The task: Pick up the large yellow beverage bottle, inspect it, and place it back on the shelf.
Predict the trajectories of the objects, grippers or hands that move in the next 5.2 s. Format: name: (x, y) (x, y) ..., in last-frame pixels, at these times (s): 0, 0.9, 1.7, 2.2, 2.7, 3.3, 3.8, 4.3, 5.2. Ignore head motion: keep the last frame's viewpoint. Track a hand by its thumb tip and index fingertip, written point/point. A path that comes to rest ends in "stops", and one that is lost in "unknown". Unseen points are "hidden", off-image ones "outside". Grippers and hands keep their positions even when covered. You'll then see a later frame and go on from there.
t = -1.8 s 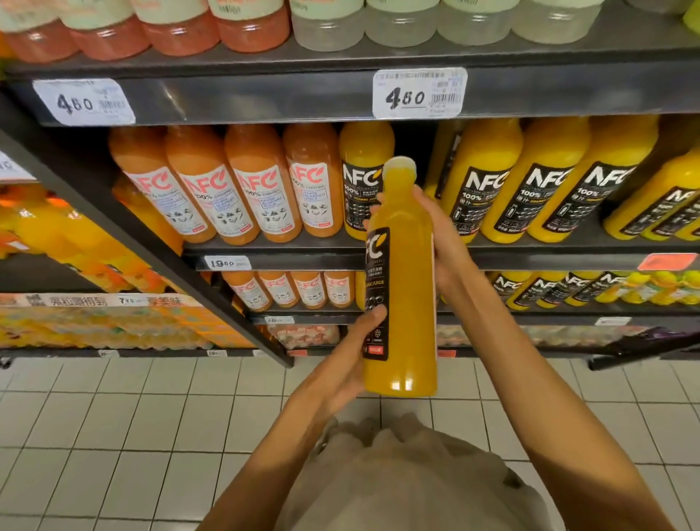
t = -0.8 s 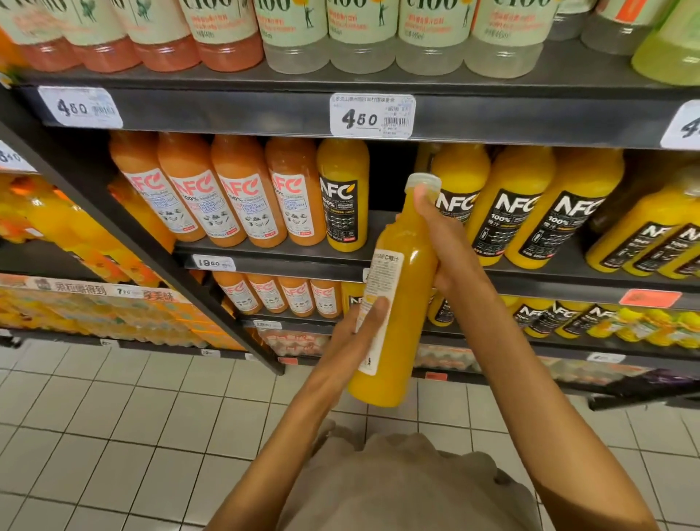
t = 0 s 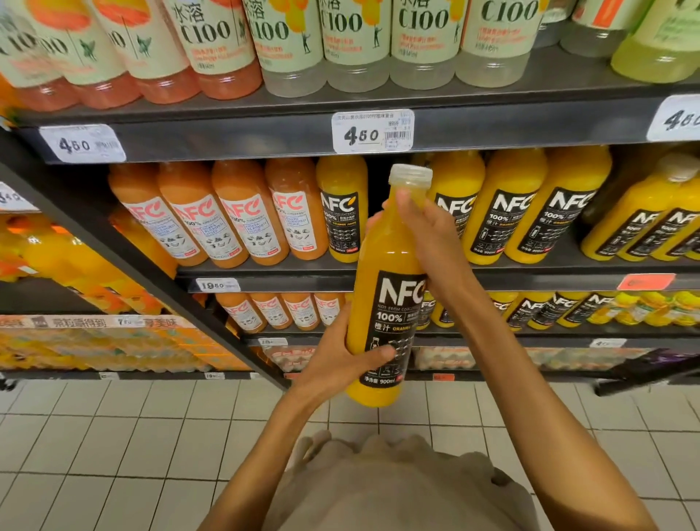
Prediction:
large yellow NFC juice bottle: (392, 293) (362, 320) (373, 310) (365, 289) (378, 278) (381, 237) (382, 205) (385, 200) (384, 195)
left hand: (399, 339)/(380, 298) (377, 330)/(401, 331) (359, 286)/(392, 289) (383, 308)/(375, 276) (397, 342)/(381, 280) (404, 292)/(382, 253) (407, 254)/(373, 243) (407, 245)/(381, 247) (351, 265)/(336, 232)
right hand: (392, 189)/(378, 208) (383, 201)/(360, 221) (381, 240)/(367, 253) (384, 192)/(371, 209) (391, 224)/(385, 211) (396, 185)/(403, 185) (389, 174)/(404, 192) (393, 164)/(400, 160) (338, 184)/(340, 196)

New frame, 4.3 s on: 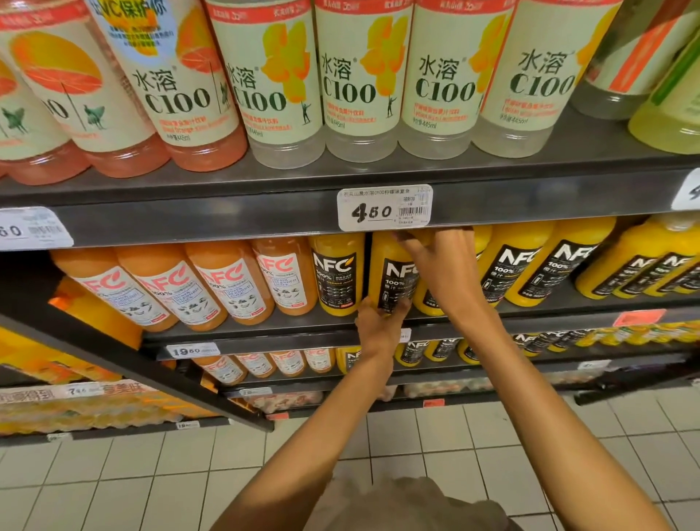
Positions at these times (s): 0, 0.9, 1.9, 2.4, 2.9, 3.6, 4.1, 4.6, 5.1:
large yellow NFC juice bottle: (338, 274) (327, 279) (294, 424) (338, 398) (361, 419) (344, 425) (314, 439) (309, 417) (312, 410)
left hand: (408, 299)/(377, 297) (349, 326)/(328, 288) (283, 482)/(321, 445) (349, 422)/(334, 375) (343, 421)/(366, 404) (324, 422)/(347, 402) (281, 405)/(364, 422) (267, 409)/(321, 402) (338, 458)/(317, 387)
right hand: (397, 226)/(402, 219) (334, 245)/(340, 263) (337, 277)/(317, 286) (367, 255)/(348, 266) (373, 275)/(351, 295) (356, 276)/(340, 296) (327, 316)/(320, 328) (339, 271)/(323, 289) (324, 316)/(321, 310)

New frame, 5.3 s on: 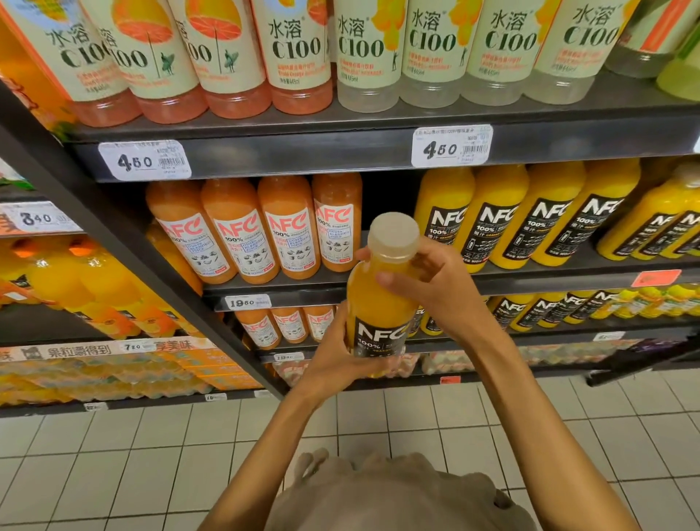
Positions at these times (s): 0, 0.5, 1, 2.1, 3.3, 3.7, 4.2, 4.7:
large yellow NFC juice bottle: (382, 307) (405, 306) (390, 334) (399, 319) (396, 264) (389, 241) (387, 224) (387, 220)
left hand: (395, 361)/(371, 303) (401, 363)/(389, 304) (368, 309)/(409, 326) (372, 320)/(424, 325) (406, 313)/(378, 281) (402, 291)/(373, 258) (400, 272)/(374, 250) (393, 264)/(372, 256)
right hand: (370, 279)/(366, 247) (423, 212)/(399, 226) (410, 223)/(384, 237) (435, 208)/(398, 213) (402, 186)/(405, 207) (396, 187)/(414, 204) (393, 182)/(394, 179) (385, 188)/(395, 166)

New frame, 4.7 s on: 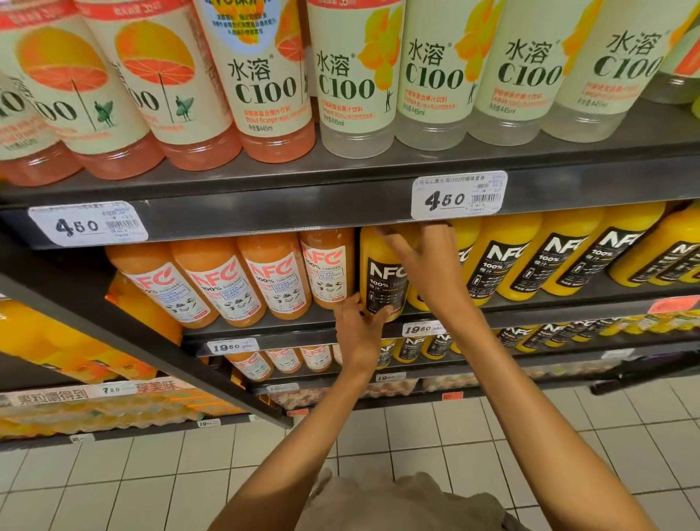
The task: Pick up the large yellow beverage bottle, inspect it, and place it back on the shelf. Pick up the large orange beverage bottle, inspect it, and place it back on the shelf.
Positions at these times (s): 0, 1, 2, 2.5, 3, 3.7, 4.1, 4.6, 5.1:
large yellow NFC juice bottle: (384, 272) (388, 257) stops
large orange NFC juice bottle: (329, 268) (322, 272) (302, 439) (299, 441) (330, 428) (336, 436) (309, 446) (275, 427) (301, 375)
left hand: (392, 304)/(368, 292) (328, 310)/(309, 288) (295, 472)/(325, 415) (281, 422)/(349, 411) (317, 427)/(345, 379) (321, 425)/(347, 392) (295, 435)/(326, 409) (337, 434)/(311, 369) (345, 393)/(322, 338)
right hand: (381, 230)/(391, 203) (325, 232)/(325, 254) (321, 287)/(305, 292) (337, 283)/(319, 294) (344, 269)/(331, 280) (376, 286)/(352, 282) (312, 292)/(309, 308) (295, 300)/(288, 283) (317, 287)/(315, 279)

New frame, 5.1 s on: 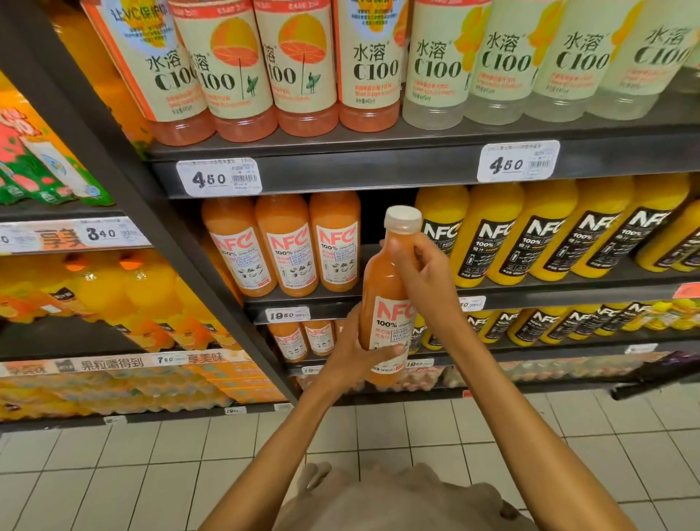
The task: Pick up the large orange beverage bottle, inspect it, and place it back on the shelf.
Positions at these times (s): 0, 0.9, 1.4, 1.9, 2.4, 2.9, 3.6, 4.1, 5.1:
large orange NFC juice bottle: (389, 301) (383, 237) (383, 230) (379, 223) stops
large orange NFC juice bottle: (336, 241) (336, 241) (336, 241) (334, 244) (330, 282) (319, 340) (317, 353) (339, 354) (340, 379)
left hand: (401, 346)/(376, 302) (390, 280)/(360, 276) (385, 277)/(371, 267) (346, 293)/(324, 259) (354, 334)/(324, 296) (313, 370)/(334, 353) (283, 344)/(335, 342) (312, 340)/(377, 354) (326, 367)/(351, 356)
right hand: (390, 242)/(387, 236) (385, 198)/(392, 211) (395, 206)/(406, 226) (329, 209)/(334, 228) (324, 218)/(332, 221) (339, 232)/(330, 239) (347, 223)/(319, 243) (363, 226)/(331, 239) (348, 238)/(349, 247)

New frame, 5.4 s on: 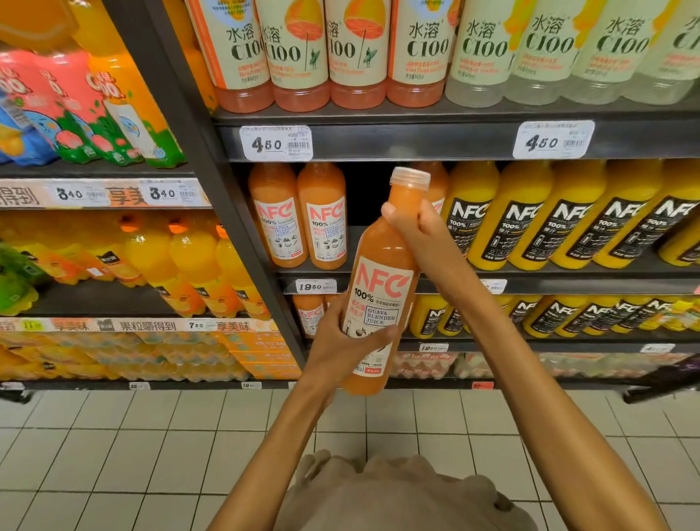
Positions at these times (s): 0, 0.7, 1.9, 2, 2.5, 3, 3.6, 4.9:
large orange NFC juice bottle: (382, 287) (377, 263) (364, 190) (363, 188) (359, 169) stops
large orange NFC juice bottle: (323, 216) (323, 216) (323, 216) (323, 216) (318, 220) (324, 220) (334, 255) (356, 300)
left hand: (394, 328)/(370, 292) (399, 313)/(370, 278) (381, 252)/(357, 256) (379, 249)/(355, 254) (336, 253)/(311, 242) (343, 265)/(310, 238) (352, 300)/(324, 272) (337, 304)/(367, 299)
right hand: (383, 205)/(388, 204) (373, 224)/(372, 216) (366, 188)/(386, 197) (368, 186)/(386, 195) (300, 184)/(311, 191) (310, 188)/(326, 182) (319, 205)/(335, 183) (367, 193)/(349, 211)

